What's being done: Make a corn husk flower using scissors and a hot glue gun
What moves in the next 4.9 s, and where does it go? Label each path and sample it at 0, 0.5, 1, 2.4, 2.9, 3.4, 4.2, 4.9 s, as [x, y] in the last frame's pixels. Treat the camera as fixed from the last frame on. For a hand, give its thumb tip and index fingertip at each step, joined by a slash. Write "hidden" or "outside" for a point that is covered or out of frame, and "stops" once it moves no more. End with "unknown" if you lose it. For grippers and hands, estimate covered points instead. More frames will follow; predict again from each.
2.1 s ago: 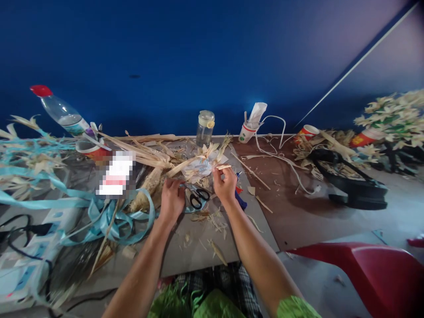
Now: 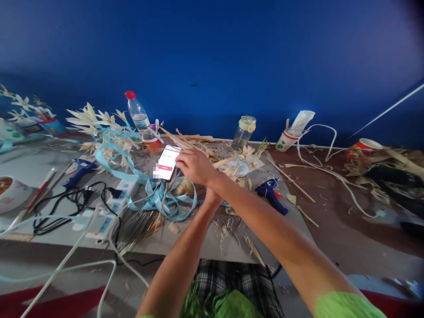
right hand: [178, 163]/[176, 166] [142, 192]/[139, 195] [140, 194]/[137, 195] [148, 174]/[147, 175] [149, 173]/[147, 175] [177, 147]/[172, 149] [247, 173]/[243, 172] [240, 176]/[237, 179]

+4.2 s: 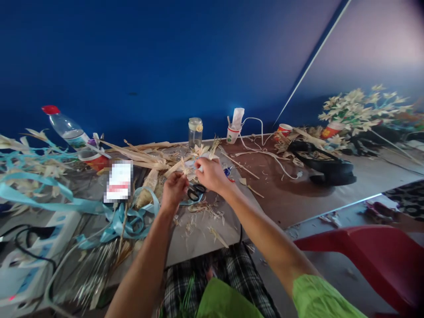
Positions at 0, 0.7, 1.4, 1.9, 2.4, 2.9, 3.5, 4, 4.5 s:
folded corn husk petal piece: [184, 166] [187, 168] [207, 161] [199, 166] [196, 167] [193, 169] [178, 165] [178, 165] [174, 165]
left hand: [189, 175]/[185, 177] [191, 175]/[188, 177] [195, 179]/[193, 178] [196, 177]/[192, 180] [197, 179]/[193, 180] [195, 178]/[194, 182] [181, 174]/[182, 177] stops
right hand: [198, 170]/[195, 170] [193, 174]/[192, 177] [202, 164]/[205, 170] [195, 170]/[197, 175] [193, 172]/[196, 177] [197, 168]/[198, 176] [207, 169]/[204, 168] [204, 165]/[201, 164] [198, 208]/[192, 210]

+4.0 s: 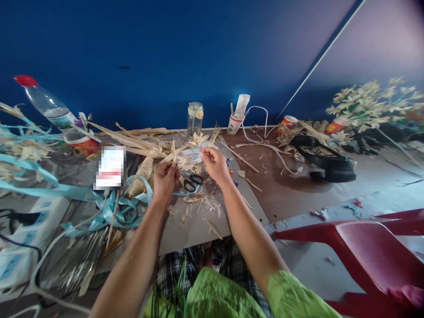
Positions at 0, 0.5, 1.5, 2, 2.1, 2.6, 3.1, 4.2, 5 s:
folded corn husk petal piece: [174, 154] [169, 154] [181, 156] [174, 154] [169, 152] [161, 151] [150, 150] [180, 157] [182, 156]
thin corn husk tying strip: hidden [187, 200] [189, 168] [185, 169] [184, 168] [187, 165] [186, 162] [194, 164] [190, 168]
left hand: [177, 163]/[176, 167] [173, 163]/[174, 167] [183, 165]/[182, 168] [180, 165]/[178, 166] [177, 164]/[176, 165] [171, 162]/[170, 163] [164, 160]/[162, 161] [182, 168]/[178, 171] [186, 168]/[184, 170]
right hand: [202, 155]/[198, 154] [193, 200]/[187, 201] [190, 170]/[192, 171] [188, 171]/[190, 169] [191, 171]/[192, 170] [200, 167]/[202, 169] [205, 160]/[210, 164] [205, 157]/[208, 161] [190, 166]/[190, 171]

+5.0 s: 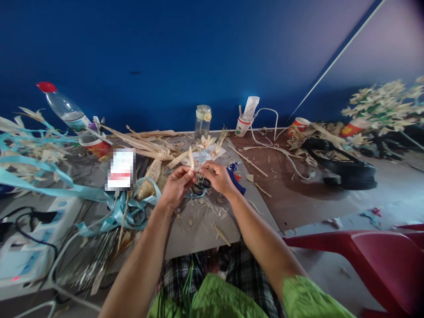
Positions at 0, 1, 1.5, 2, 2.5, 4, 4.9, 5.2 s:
folded corn husk petal piece: [191, 160] [192, 158] [197, 161] [194, 160] [199, 162] [199, 161] [202, 169] [193, 163]
left hand: [195, 172]/[192, 174] [197, 170]/[194, 172] [200, 171]/[197, 174] [199, 170]/[196, 173] [201, 172]/[198, 175] [201, 173]/[197, 175] [202, 176]/[201, 176] [199, 172]/[197, 175]
right hand: [198, 170]/[198, 174] [199, 171]/[195, 166] [204, 165]/[209, 173] [203, 168]/[201, 172] [202, 168]/[201, 173] stops

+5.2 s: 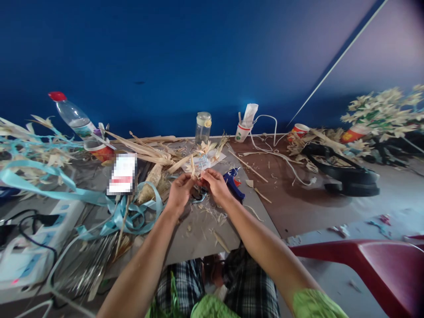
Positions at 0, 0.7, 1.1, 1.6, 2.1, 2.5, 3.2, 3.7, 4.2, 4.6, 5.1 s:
folded corn husk petal piece: [193, 168] [211, 167] [217, 162] [207, 170] [202, 175] [205, 171] [201, 175] [196, 174] [198, 177] [198, 174] [198, 173]
left hand: [198, 177]/[197, 179] [190, 182]/[191, 185] [185, 184]/[189, 183] [200, 180]/[201, 179] [202, 183]/[203, 184] [203, 183]/[202, 183] [203, 184]/[201, 184] [201, 180]/[198, 184] [204, 183]/[202, 185] [199, 180]/[198, 178] [197, 178]/[194, 177]
right hand: [201, 172]/[203, 180] [210, 165]/[211, 173] [217, 162]/[217, 170] [209, 167]/[211, 176] [203, 172]/[207, 181] [205, 170]/[209, 180] [199, 175]/[203, 179] [202, 178]/[196, 175] [201, 175]/[204, 178] stops

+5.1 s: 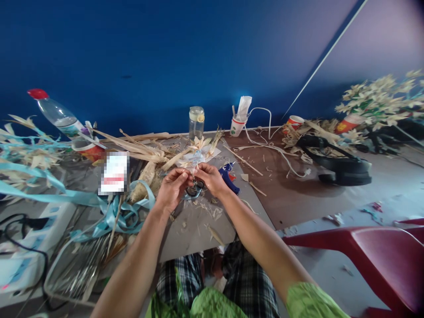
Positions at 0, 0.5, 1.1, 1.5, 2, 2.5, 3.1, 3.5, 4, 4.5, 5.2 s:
left hand: [189, 175]/[187, 174] [188, 173]/[185, 174] [192, 179]/[194, 178] [194, 179]/[192, 172] [191, 178]/[188, 178] [191, 178]/[187, 177] [189, 174]/[188, 173] [188, 174]/[185, 168] [192, 177]/[186, 168] [192, 176]/[186, 169] [195, 177]/[193, 181]
right hand: [192, 170]/[198, 174] [190, 174]/[197, 178] [193, 170]/[196, 175] [193, 170]/[199, 175] [191, 172]/[198, 176] [191, 171]/[199, 175] [191, 171]/[198, 176] [188, 175]/[195, 178] [190, 178]/[193, 177] [189, 178]/[189, 177] [192, 171]/[194, 174]

